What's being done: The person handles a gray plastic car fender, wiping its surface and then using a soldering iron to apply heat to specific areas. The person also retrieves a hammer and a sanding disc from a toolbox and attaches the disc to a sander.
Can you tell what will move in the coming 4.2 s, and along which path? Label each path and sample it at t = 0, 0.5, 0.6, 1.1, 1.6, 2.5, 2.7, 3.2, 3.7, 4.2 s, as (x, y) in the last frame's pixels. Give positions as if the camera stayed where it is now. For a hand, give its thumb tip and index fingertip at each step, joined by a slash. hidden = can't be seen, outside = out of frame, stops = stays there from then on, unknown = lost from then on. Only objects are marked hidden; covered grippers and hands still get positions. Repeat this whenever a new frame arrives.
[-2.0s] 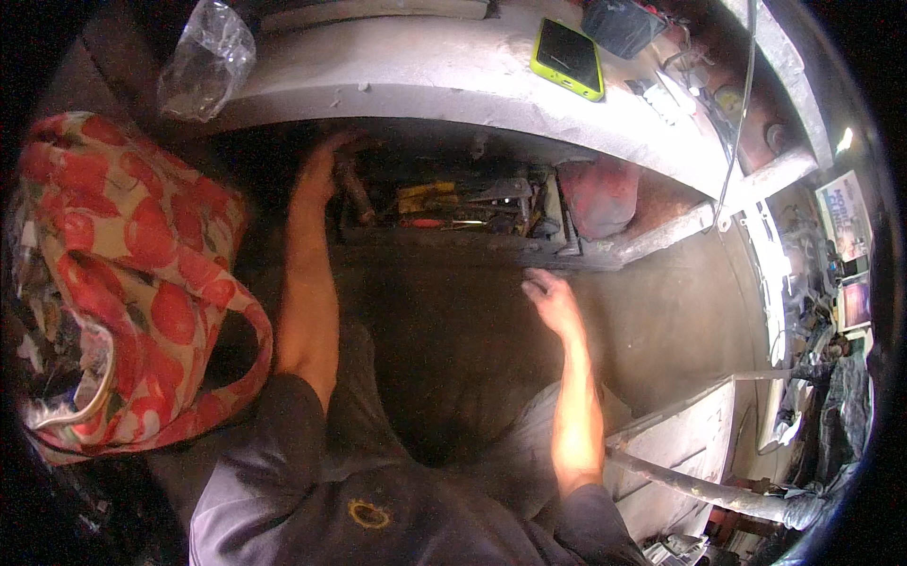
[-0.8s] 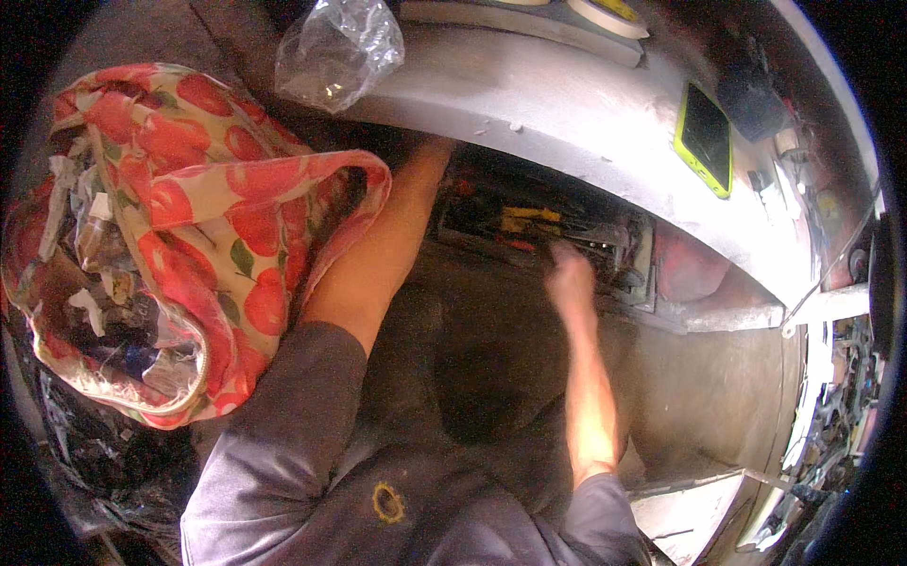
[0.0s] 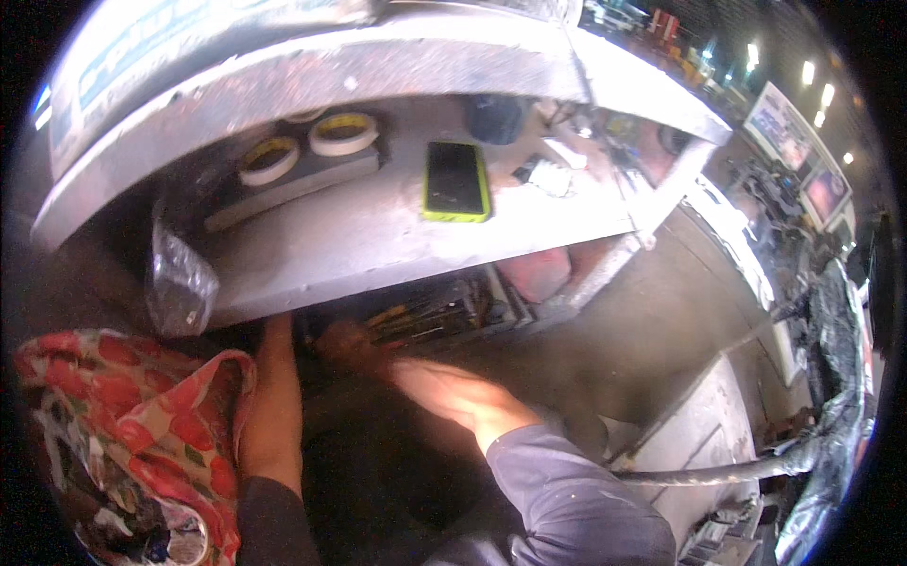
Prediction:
ball-peen hammer: hidden (357, 383) (424, 446) outside hidden hidden hidden hidden hidden hidden
round metal disc with holes: hidden (478, 514) outside hidden hidden hidden hidden hidden hidden hidden
left hand: (287, 251)/(267, 246) (388, 384)/(372, 372) (458, 463)/(435, 441) outside unknown
right hand: (326, 348)/(329, 345) (471, 537)/(488, 526) outside unknown

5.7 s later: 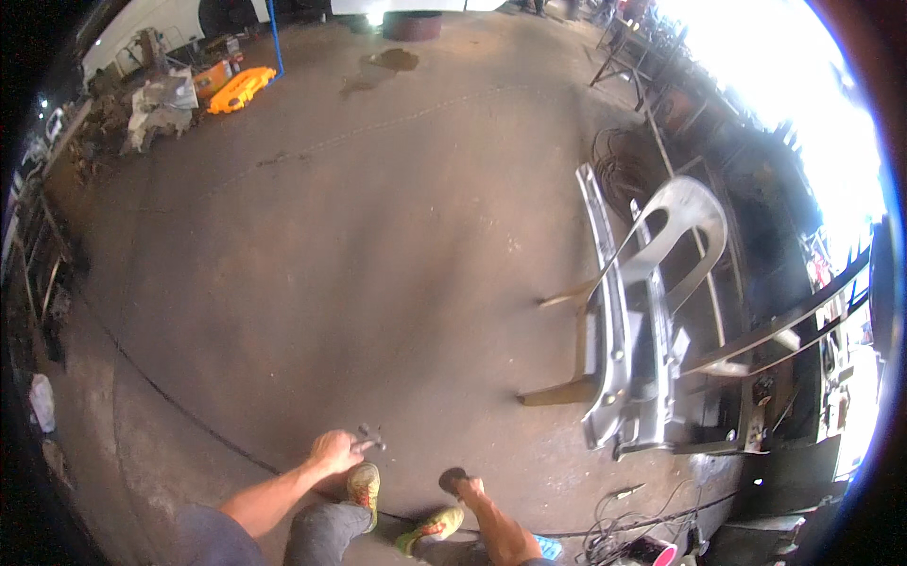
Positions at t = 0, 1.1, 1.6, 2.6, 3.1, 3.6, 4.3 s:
ball-peen hammer: (363, 444) (430, 441) (441, 405) (437, 398) stops
round metal disc with holes: (453, 481) (425, 389) stops
thin metal strip: hidden (406, 405) (413, 391) (414, 393) (414, 394) (414, 391) (379, 402)
left hand: (363, 456)/(354, 448) (401, 411)/(402, 407) (414, 395)/(409, 394) stops
right hand: (450, 478)/(455, 488) (428, 442)/(424, 440) (435, 420)/(444, 404) (438, 414)/(439, 395) stops

